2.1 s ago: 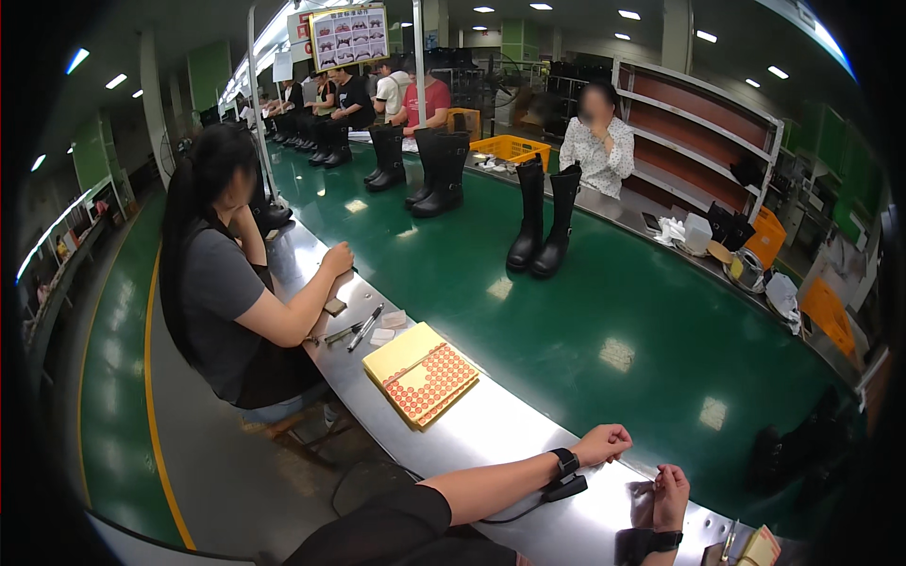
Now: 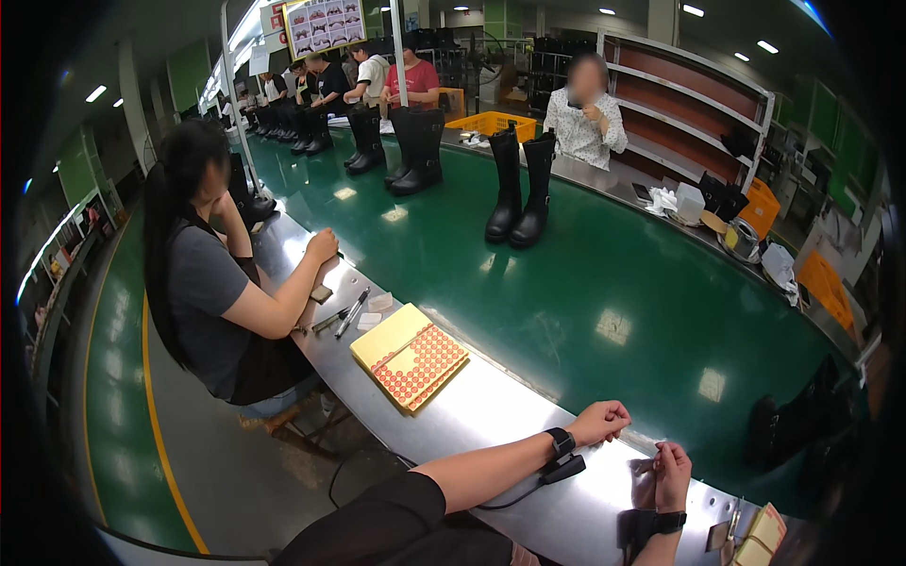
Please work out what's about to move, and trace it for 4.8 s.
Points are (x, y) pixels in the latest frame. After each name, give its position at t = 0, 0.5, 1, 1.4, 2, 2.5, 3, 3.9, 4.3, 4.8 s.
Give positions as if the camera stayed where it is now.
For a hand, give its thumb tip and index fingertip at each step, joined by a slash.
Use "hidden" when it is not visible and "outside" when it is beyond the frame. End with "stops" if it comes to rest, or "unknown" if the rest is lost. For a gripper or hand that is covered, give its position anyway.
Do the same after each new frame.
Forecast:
left hand: (630, 420)/(626, 423) (629, 421)/(626, 423) (629, 420)/(632, 403) (626, 425)/(631, 410) (627, 429)/(629, 424) (630, 429)/(633, 413) (630, 430)/(632, 416) (628, 435)/(630, 406) (619, 384)/(629, 393) (618, 386)/(627, 393)

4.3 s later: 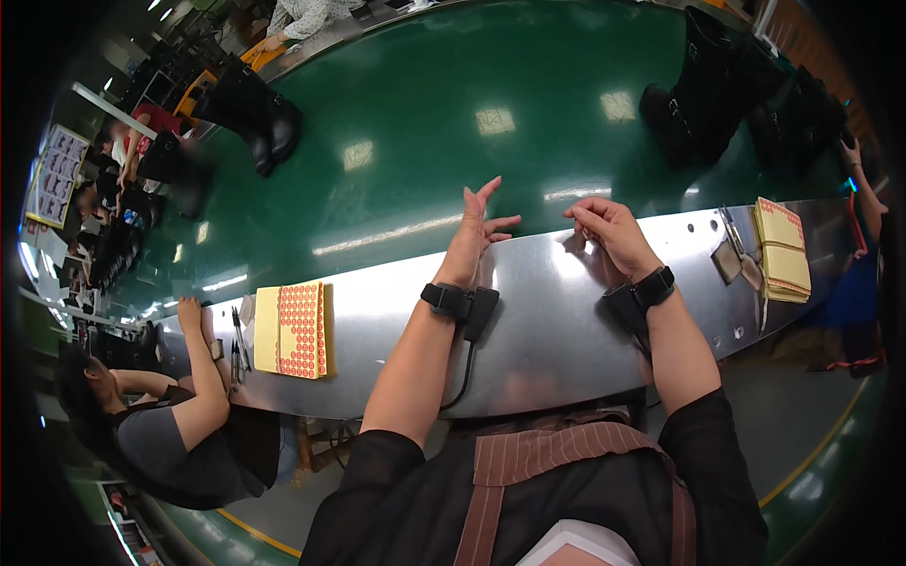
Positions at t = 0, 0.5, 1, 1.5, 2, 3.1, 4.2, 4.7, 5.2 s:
tall black quilted boot: (689, 88) (689, 88) (689, 88) (689, 88) (689, 88) (689, 88) (689, 88) (689, 88) (643, 76)
left hand: (462, 188)/(498, 182) (464, 191)/(496, 183) (465, 190)/(494, 186) (464, 190)/(494, 188) (465, 189)/(488, 187) (465, 189)/(486, 188) (523, 179)/(537, 177) (682, 75)/(666, 18) (666, 72)/(649, 67)
right hand: (576, 211)/(567, 216) (574, 213)/(565, 219) (574, 212)/(564, 218) (574, 213)/(564, 219) (573, 212)/(564, 219) (571, 212)/(564, 217) (712, 171)/(706, 159) (733, 84)/(760, 45) (742, 105)/(747, 92)

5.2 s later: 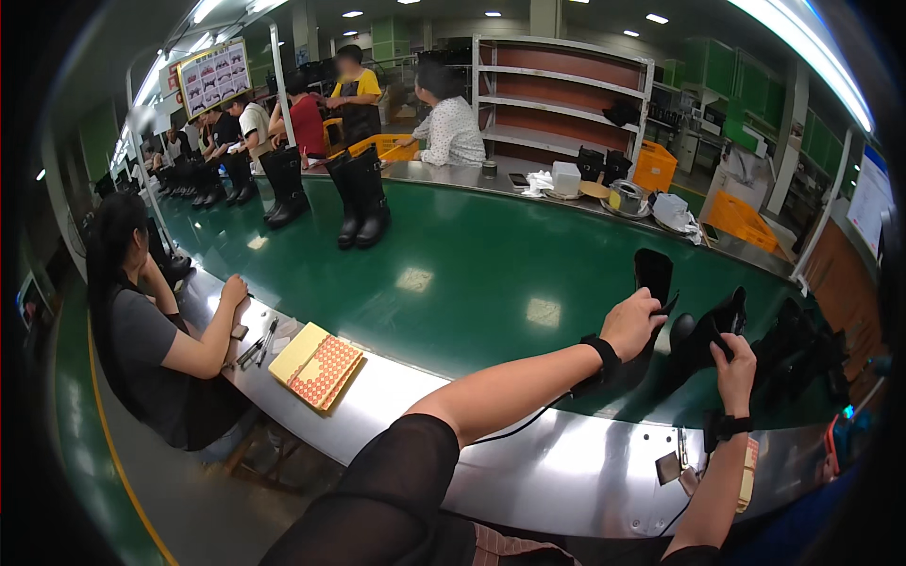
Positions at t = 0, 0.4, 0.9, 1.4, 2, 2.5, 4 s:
tall black quilted boot: (644, 318) (536, 425) (509, 401) (494, 404) (471, 471) (487, 456) (465, 373)
tall black quilted boot: (704, 340) (621, 436) (638, 427) stops
left hand: (662, 318)/(653, 312) (596, 377)/(585, 363) (491, 377)/(492, 360) (448, 417)/(455, 377) (373, 507)/(418, 516) (369, 526)/(416, 529) (471, 463)/(472, 444)
right hand: (717, 347)/(724, 337) (681, 419)/(695, 400) (676, 432)/(692, 410) (599, 461)/(614, 427) (522, 482)/(506, 400) (520, 415)/(528, 388) (482, 450)/(482, 466)

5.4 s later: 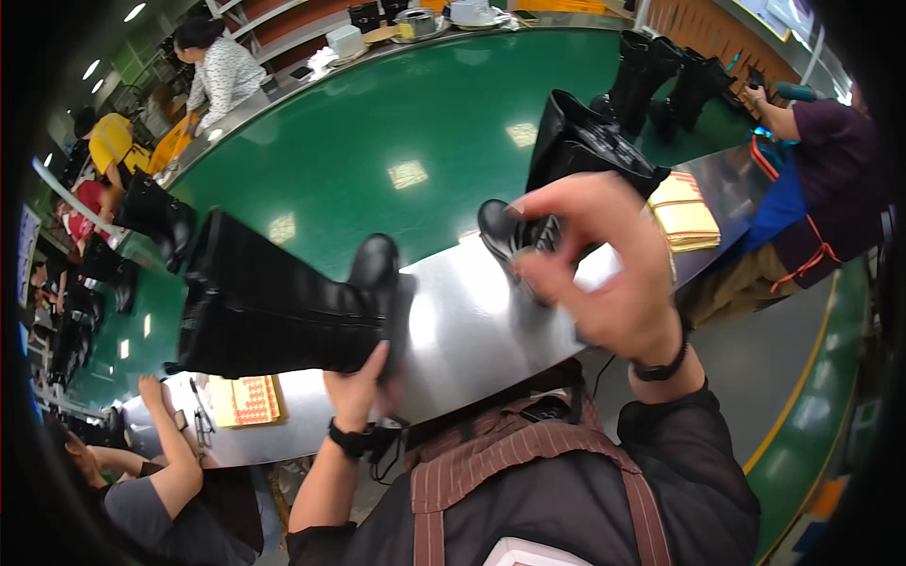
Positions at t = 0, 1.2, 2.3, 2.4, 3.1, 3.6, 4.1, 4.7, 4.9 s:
tall black quilted boot: (290, 308) (287, 295) (287, 295) (287, 295) (287, 295) (287, 295) (307, 289) (300, 292) (284, 296)
tall black quilted boot: (573, 158) (569, 210) (560, 205) (560, 204) (553, 204) (536, 209) (520, 217) (535, 213) (556, 212)
left hand: (383, 349)/(367, 333) (496, 182)/(502, 196) (510, 298)/(508, 317) (510, 298)/(508, 318) (499, 189)/(518, 256) (367, 399)/(346, 404) (390, 316)/(380, 293) (371, 293)/(396, 272) (405, 298)/(396, 261)
right hand: (523, 266)/(532, 210) (654, 234)/(679, 214) (529, 310)/(528, 288) (530, 310)/(528, 289) (519, 317)/(519, 289) (522, 313)/(518, 273) (481, 290)/(473, 263) (496, 266)/(464, 254) (478, 282)/(471, 244)

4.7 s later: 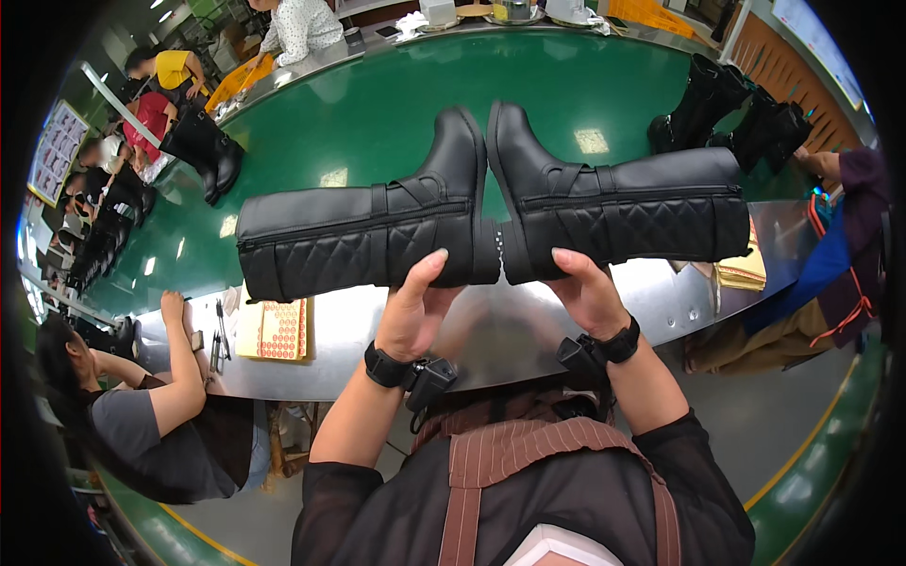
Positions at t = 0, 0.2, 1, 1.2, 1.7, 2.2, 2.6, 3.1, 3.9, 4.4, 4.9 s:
tall black quilted boot: (371, 233) (353, 235) (472, 177) (455, 141) (406, 115) (417, 114) (417, 115) (414, 110) (413, 112) (422, 121) (426, 131)
tall black quilted boot: (612, 209) (630, 214) (589, 233) (554, 153) (507, 111) (499, 113) (498, 110) (496, 107) (502, 103) (501, 108) (505, 117)
left hand: (433, 254)/(461, 239) (464, 266)/(461, 229) (433, 188)/(477, 179) (429, 195)/(467, 183) (404, 202)/(429, 190) (404, 205)/(417, 194) (404, 204)/(416, 192) (404, 201)/(414, 190) (405, 202)/(409, 189) (406, 203)/(428, 193) (412, 200)/(442, 189)
right hand: (560, 253)/(530, 236) (539, 265)/(539, 228) (549, 193)/(522, 186) (547, 188)/(515, 187) (553, 184)/(530, 181) (542, 190)/(529, 183) unknown

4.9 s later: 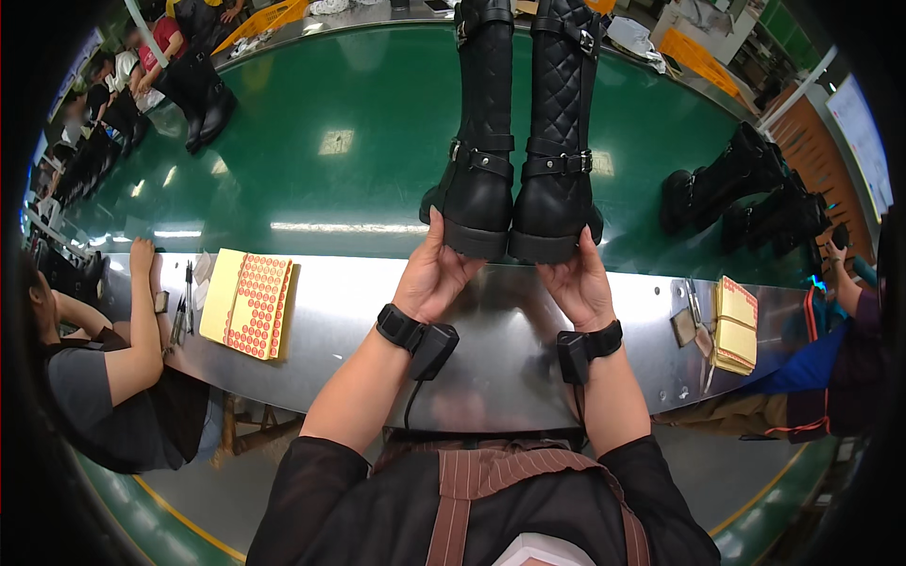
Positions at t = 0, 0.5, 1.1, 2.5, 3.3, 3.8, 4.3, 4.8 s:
tall black quilted boot: (478, 141) (487, 141) (446, 110) (601, 207) (650, 259) (645, 244) (651, 244) (633, 242)
tall black quilted boot: (559, 141) (582, 145) (602, 271) (609, 350) stops
small tan rubber cleaning block: (704, 340) (704, 340) (704, 340) (728, 357) (595, 354) (614, 392) (605, 365) (619, 403)
left hand: (431, 211)/(465, 203) (430, 212)/(450, 198) (406, 205)/(441, 184) (489, 225)/(548, 214) (541, 270)/(533, 233) (529, 251)/(588, 246) (527, 254)/(585, 246) (501, 240)/(571, 228)
right hand: (587, 231)/(558, 217) (599, 238)/(571, 216) (658, 317)/(651, 308) (716, 355)/(721, 356) (592, 355)/(616, 381) (599, 387)/(621, 400) (588, 365)/(614, 385) (599, 401)/(624, 406)

